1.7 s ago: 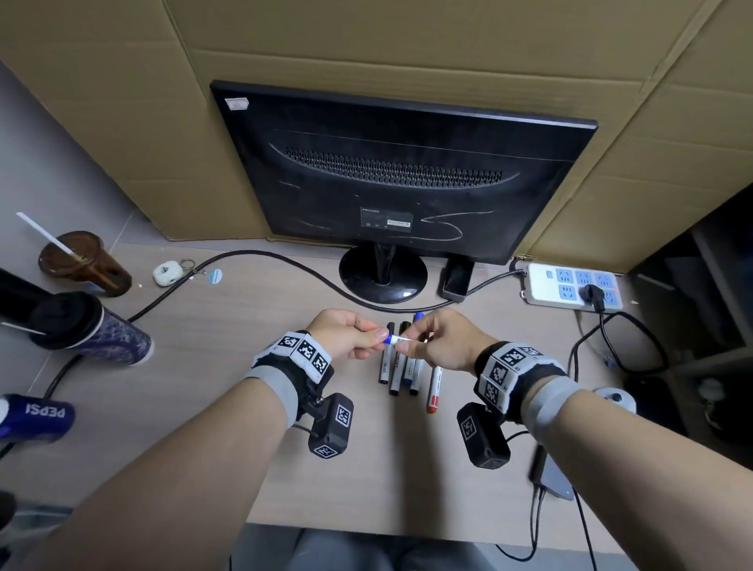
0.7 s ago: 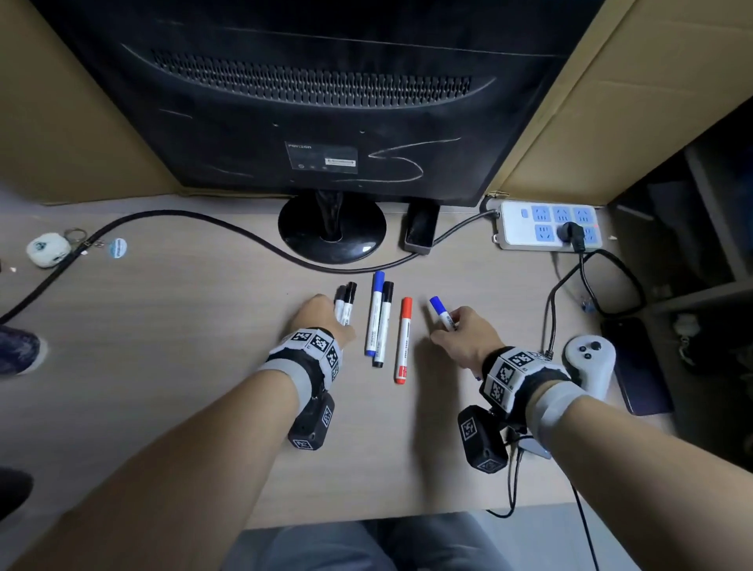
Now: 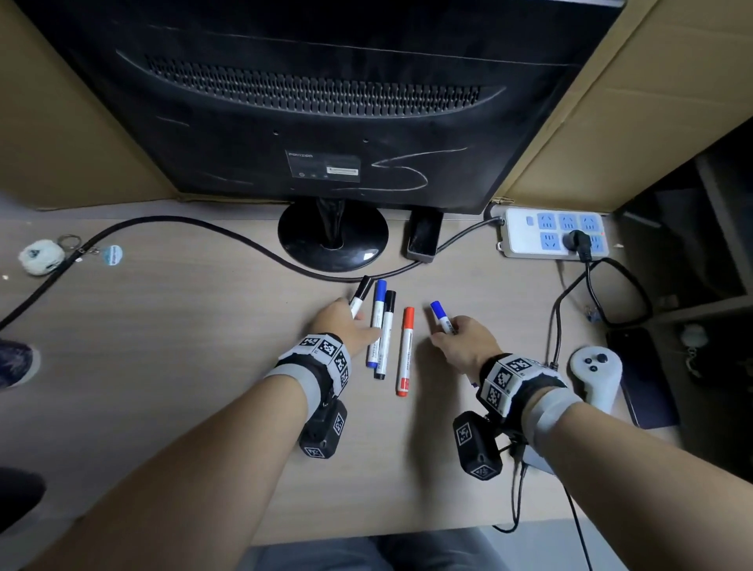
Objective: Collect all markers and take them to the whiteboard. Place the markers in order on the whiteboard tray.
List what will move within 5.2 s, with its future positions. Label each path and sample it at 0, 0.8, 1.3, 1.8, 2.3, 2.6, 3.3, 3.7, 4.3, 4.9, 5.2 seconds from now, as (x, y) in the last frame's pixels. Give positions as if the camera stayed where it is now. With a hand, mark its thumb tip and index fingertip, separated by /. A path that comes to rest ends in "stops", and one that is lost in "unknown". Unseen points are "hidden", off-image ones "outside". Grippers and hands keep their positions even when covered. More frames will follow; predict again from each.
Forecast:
blue-capped white marker: (451, 330) (390, 310) (356, 295) (296, 436) outside hidden hidden hidden hidden hidden hidden
blue-capped white marker: (375, 323) (294, 312) (273, 286) (204, 410) outside hidden hidden hidden hidden hidden hidden
red-capped white marker: (405, 351) (378, 344) (356, 323) (305, 443) outside outside hidden hidden hidden hidden hidden
black-capped white marker: (385, 334) (382, 312) (347, 275) (288, 414) outside hidden hidden hidden hidden hidden hidden
black-capped white marker: (354, 307) (275, 312) (250, 310) (183, 498) outside hidden hidden hidden hidden hidden hidden
left hand: (375, 328)/(362, 322) (305, 309)/(296, 321) (280, 292)/(280, 305) (213, 448)/(228, 434) outside unknown
right hand: (435, 337)/(442, 340) (366, 307)/(376, 314) (320, 279)/(329, 269) (252, 425)/(253, 400) outside unknown

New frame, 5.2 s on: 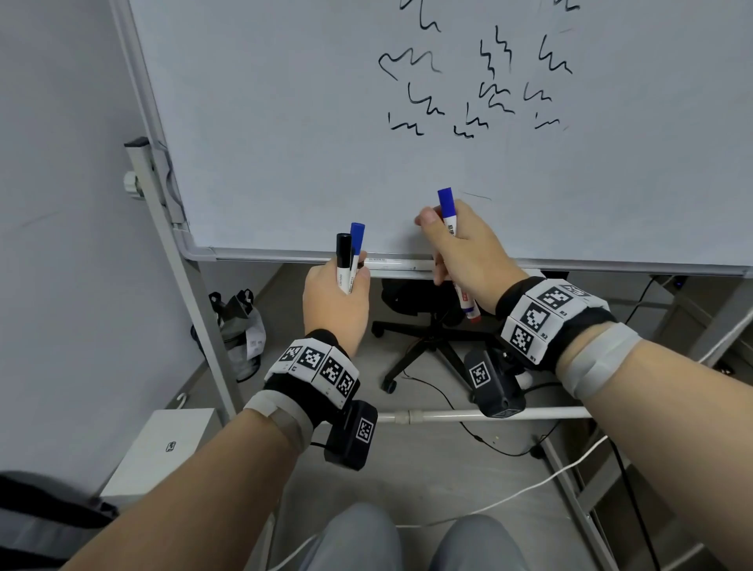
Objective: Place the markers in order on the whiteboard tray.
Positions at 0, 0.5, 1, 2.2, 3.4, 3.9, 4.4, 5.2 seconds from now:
blue-capped white marker: (456, 245) (476, 248) (480, 254) (417, 218) (408, 258) (398, 257) stops
blue-capped white marker: (354, 261) (351, 265) (349, 266) (343, 264) (338, 264) (433, 289) (515, 278) (523, 270)
red-capped white marker: (462, 288) (412, 257) (404, 248) (408, 270) stops
black-capped white marker: (344, 277) (339, 279) (336, 279) (332, 280) (329, 278) (398, 285) (419, 270) (430, 298)
slim black-capped white marker: hidden hidden hidden hidden hidden (413, 276) (434, 273) (436, 287)
left hand: (366, 261)/(367, 254) (359, 269)/(365, 255) (354, 273)/(358, 252) (351, 269)/(354, 250) (347, 267)/(349, 267) (434, 272)/(439, 292) (463, 264)/(465, 267) (454, 279)/(471, 289)
right hand: (427, 208)/(424, 224) (452, 206)/(444, 221) (451, 212)/(442, 228) (440, 215)/(444, 214) (447, 253)/(437, 242) (443, 230)/(437, 234) (496, 276)/(495, 271) (518, 266)/(516, 261)

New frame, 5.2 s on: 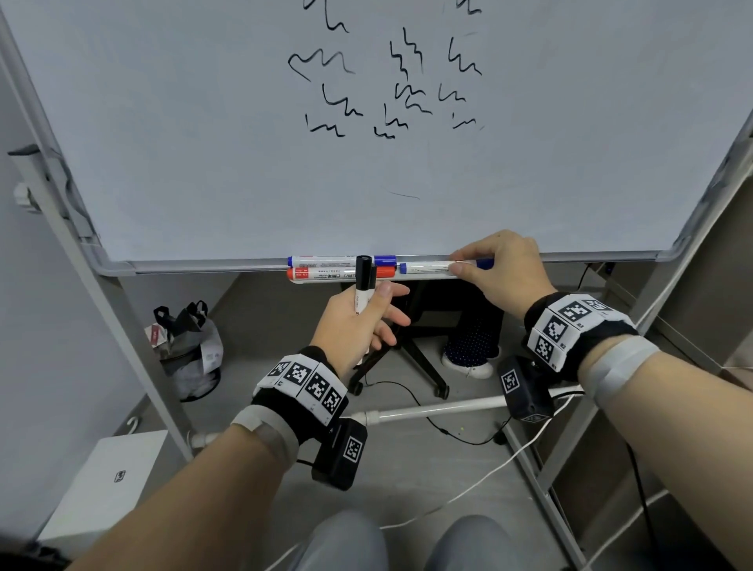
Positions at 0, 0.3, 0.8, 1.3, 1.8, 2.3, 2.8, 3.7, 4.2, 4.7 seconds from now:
black-capped white marker: (364, 300) (362, 300) (381, 315) (376, 309) (408, 285) (449, 251) (441, 268) stops
slim black-capped white marker: (368, 289) (370, 294) (394, 302) (417, 289) (416, 302) (409, 302) (409, 304) (430, 281) (441, 260) (438, 259)
left hand: (384, 280)/(404, 288) (382, 281)/(401, 290) (411, 300)/(425, 310) (405, 295)/(423, 302) (414, 303)/(419, 308) (398, 306)/(405, 306) (394, 308)/(403, 307) (418, 286)/(424, 291) (408, 314)/(404, 290) (408, 316)/(412, 284)
right hand: (451, 262)/(450, 257) (452, 263)/(447, 258) (413, 269)/(403, 254) (445, 269)/(437, 261) (440, 251)/(439, 251) (452, 247)/(450, 245) (449, 263)/(450, 261) (438, 283)/(434, 265) (450, 257)/(448, 247) (449, 257)/(441, 246)

